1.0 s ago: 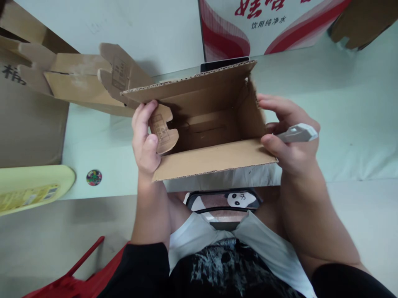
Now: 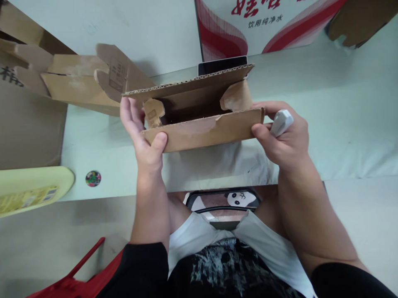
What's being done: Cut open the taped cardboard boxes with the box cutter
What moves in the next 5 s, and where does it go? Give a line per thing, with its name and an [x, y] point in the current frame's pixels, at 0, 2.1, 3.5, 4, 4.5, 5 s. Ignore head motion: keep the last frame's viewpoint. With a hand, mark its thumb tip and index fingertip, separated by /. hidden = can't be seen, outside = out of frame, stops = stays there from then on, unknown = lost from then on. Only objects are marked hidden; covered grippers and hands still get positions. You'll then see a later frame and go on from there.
brown cardboard box with tape: [199, 114] [190, 78] [220, 123] [223, 126] [220, 125] [217, 125]
white box cutter: [280, 123] [267, 113] [332, 110] [328, 93] [280, 150] [263, 157]
right hand: [250, 129]/[248, 111] [263, 123]/[254, 88] outside/[333, 94] unknown

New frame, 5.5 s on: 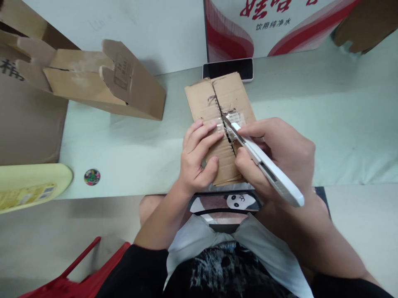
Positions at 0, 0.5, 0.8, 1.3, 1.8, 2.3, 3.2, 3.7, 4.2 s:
brown cardboard box with tape: [223, 127] [223, 127] [223, 126] [223, 126] [224, 126] [224, 127] [222, 126] [225, 126] [211, 118]
white box cutter: [264, 163] [264, 164] [266, 167] [274, 171] [278, 172] [292, 178] [260, 160] [314, 181] [341, 120]
left hand: [218, 160]/[225, 134] [218, 159]/[225, 135] [217, 160]/[225, 134] [217, 159]/[225, 135] [218, 159]/[225, 134] [218, 160]/[225, 135] [218, 158]/[225, 135] [217, 159]/[224, 134] [198, 150]/[202, 126]
right hand: [243, 150]/[235, 142] [245, 152]/[238, 147] [244, 154]/[239, 150] [248, 157]/[245, 152] [248, 157]/[246, 152] [255, 162]/[259, 164] [231, 145]/[232, 148] [262, 157]/[264, 167] [268, 127]/[267, 130]

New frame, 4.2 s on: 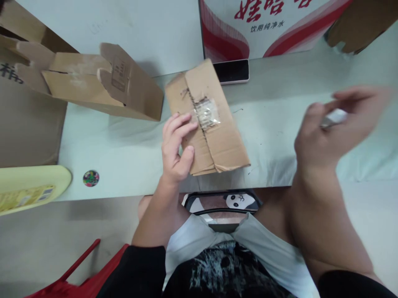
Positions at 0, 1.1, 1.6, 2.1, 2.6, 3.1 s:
brown cardboard box with tape: [207, 118] [206, 92] [213, 95] [226, 97] [234, 95] [217, 111]
white box cutter: [333, 118] [271, 120] [271, 120] hidden hidden hidden
right hand: [263, 127]/[262, 130] [225, 139]/[224, 120] [223, 141]/[236, 119] [279, 117]/[259, 104] [269, 124]/[262, 112] [280, 113]/[263, 116]

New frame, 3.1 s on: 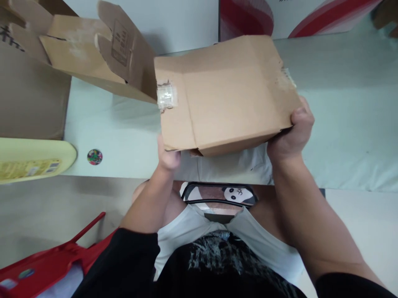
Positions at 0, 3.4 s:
brown cardboard box with tape: [225, 97] [221, 147]
left hand: [183, 141]/[187, 137] [149, 113]/[182, 118]
right hand: [297, 106]/[277, 108] [285, 112]/[265, 113]

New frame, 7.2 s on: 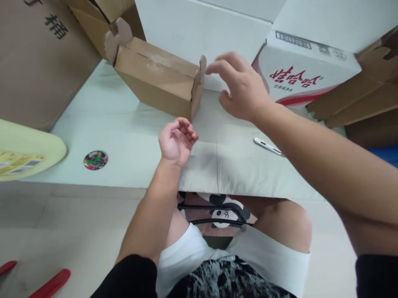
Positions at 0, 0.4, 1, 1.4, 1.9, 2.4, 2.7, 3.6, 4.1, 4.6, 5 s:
brown cardboard box with tabbed flaps: [159, 79] [174, 83] [228, 131] [224, 140] [221, 144] [228, 142] [231, 132] [233, 131] [240, 147] [248, 138] [243, 133]
left hand: [178, 119]/[184, 125] [166, 113]/[173, 125] [204, 121]/[194, 111] [205, 118]/[197, 112] [213, 119]/[208, 113] [209, 121]/[209, 112] [208, 121]/[205, 111] [211, 124]/[218, 122] [231, 160]/[218, 161] [230, 153]/[221, 152] [232, 133]/[219, 107]
right hand: [223, 96]/[204, 81] [225, 94]/[220, 98] [284, 164]/[280, 171] [296, 174]/[283, 176] [275, 168]/[272, 181] [282, 159]/[268, 154] [284, 153]/[280, 124] [286, 140]/[288, 118] [305, 154]/[293, 134] [345, 140]/[289, 130] [273, 141]/[308, 107]

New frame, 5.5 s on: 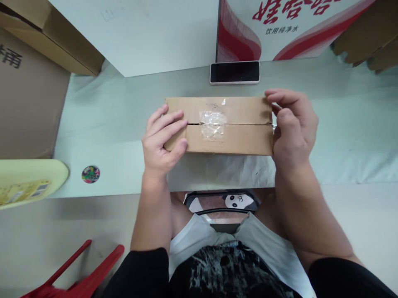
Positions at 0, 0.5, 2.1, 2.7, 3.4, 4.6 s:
white box cutter: [272, 125] [272, 125] [266, 116] [260, 125] [243, 147] [239, 170]
brown cardboard box with tabbed flaps: [219, 126] [194, 85] [203, 113] [211, 117] [207, 118] [212, 123]
left hand: [187, 141]/[188, 123] [171, 114]/[169, 106] [189, 146]/[197, 124] [198, 152]/[206, 128] [201, 155]/[207, 131] [206, 157]/[213, 135]
right hand: [278, 112]/[266, 100] [259, 136]/[248, 78] [260, 117]/[261, 114] unknown

